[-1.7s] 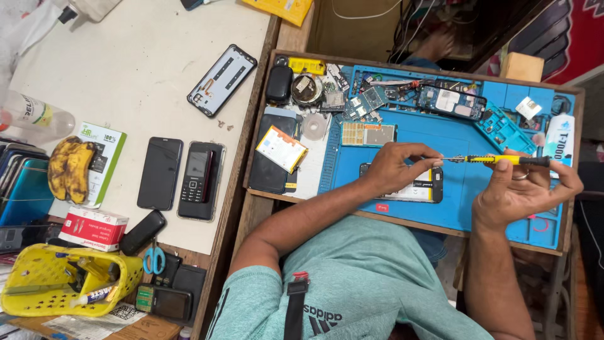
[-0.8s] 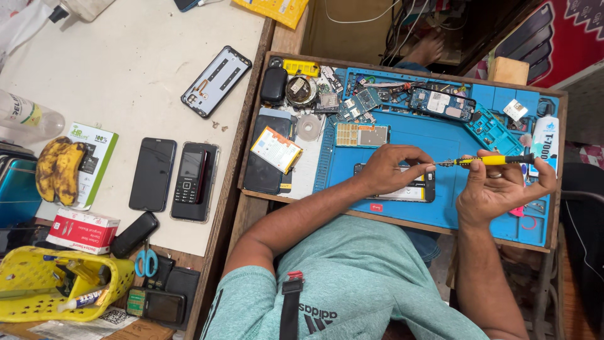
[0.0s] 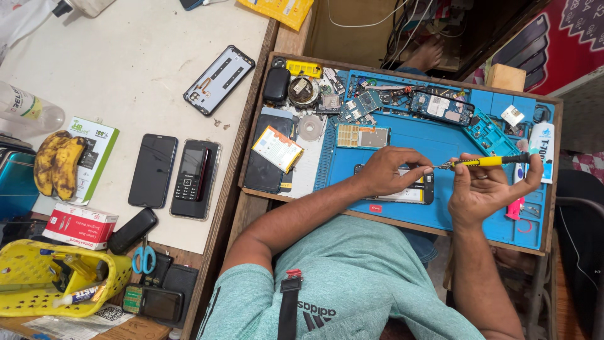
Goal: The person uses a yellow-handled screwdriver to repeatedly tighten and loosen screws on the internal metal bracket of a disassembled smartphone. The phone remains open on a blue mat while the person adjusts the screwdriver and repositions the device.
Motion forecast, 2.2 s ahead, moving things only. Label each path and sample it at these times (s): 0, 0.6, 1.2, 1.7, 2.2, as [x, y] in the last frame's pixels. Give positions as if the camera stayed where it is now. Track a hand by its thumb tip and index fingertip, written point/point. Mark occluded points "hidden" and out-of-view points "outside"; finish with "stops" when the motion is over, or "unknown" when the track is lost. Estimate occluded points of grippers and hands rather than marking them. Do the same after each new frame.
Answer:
right hand: [462, 166]/[527, 161] [454, 167]/[529, 163] [451, 165]/[526, 161] [449, 166]/[523, 159] [444, 165]/[518, 155]

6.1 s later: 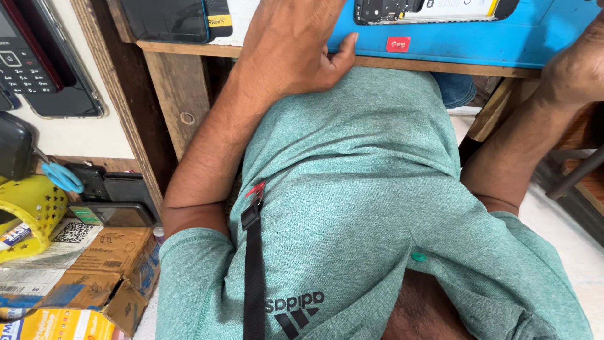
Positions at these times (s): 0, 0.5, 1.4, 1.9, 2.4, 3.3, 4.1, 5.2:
yellow-handled screwdriver: hidden [599, 5] outside outside outside outside outside outside
right hand: [601, 24]/[596, 7] [584, 14]/[580, 5] [590, 11]/outside outside outside [561, 12]/outside [547, 13]/outside [562, 2]/outside

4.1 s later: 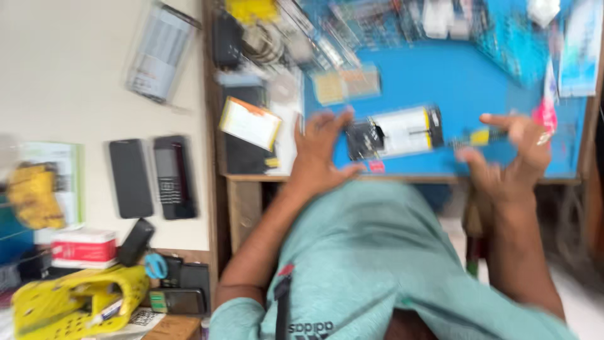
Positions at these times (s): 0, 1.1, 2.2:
right hand: [457, 149]/[512, 129] [460, 144]/[500, 133] [467, 141]/[514, 130]

